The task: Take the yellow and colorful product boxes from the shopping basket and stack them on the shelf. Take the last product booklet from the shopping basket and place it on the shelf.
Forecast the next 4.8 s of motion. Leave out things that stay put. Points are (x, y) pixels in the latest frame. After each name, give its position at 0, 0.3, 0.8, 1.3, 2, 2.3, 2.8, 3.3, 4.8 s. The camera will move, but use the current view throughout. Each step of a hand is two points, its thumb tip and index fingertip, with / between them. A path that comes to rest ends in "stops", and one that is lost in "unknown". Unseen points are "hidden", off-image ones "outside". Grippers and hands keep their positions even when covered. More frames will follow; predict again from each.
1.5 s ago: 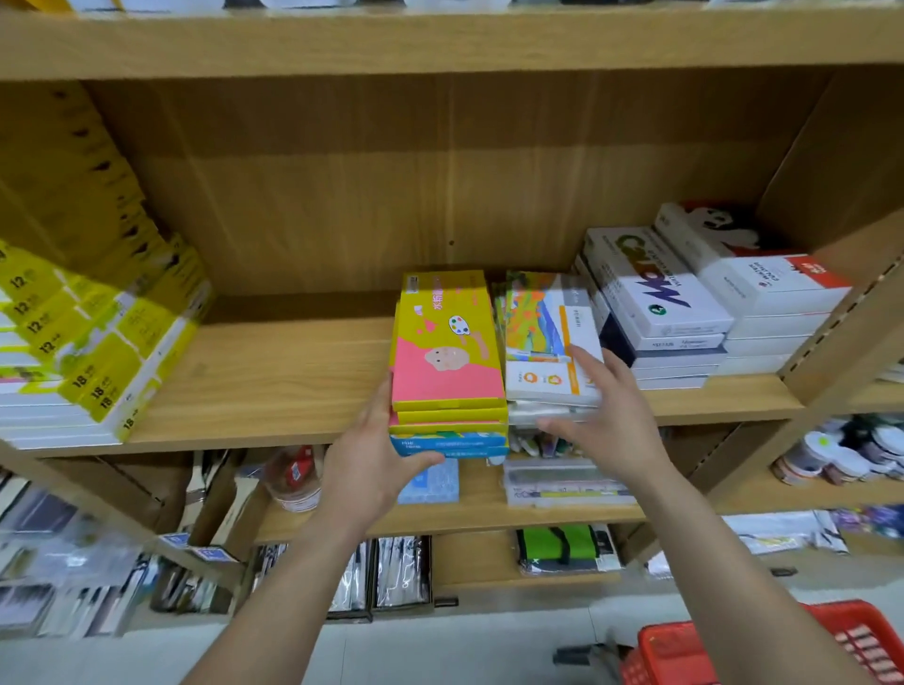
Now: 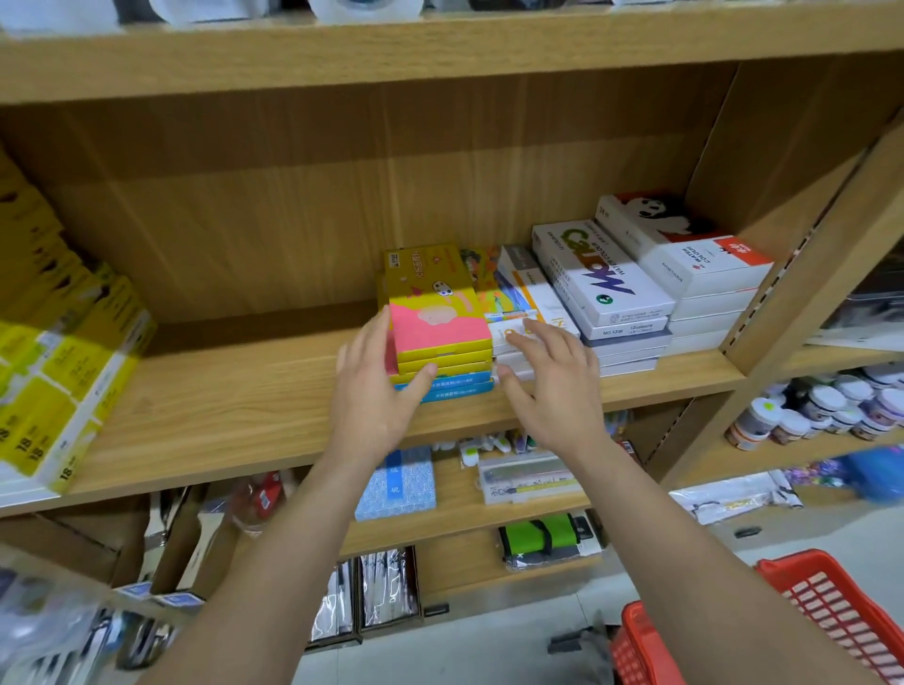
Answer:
flat white box with colorful abstract cover: hidden outside outside outside (717, 684) outside (794, 682) (642, 549) (312, 359)
left hand: (430, 363)/(389, 309) (549, 489)/(544, 465) (720, 593)/(707, 558) (738, 599)/(740, 567) (729, 603)/(738, 568) (722, 605)/(725, 566) (853, 607)/(857, 532) (658, 515)/(663, 494) (245, 407)/(198, 384)
right hand: (503, 366)/(508, 339) (629, 463)/(641, 451) outside outside (770, 683)/outside outside outside (773, 582)/(815, 550) (287, 401)/(310, 360)

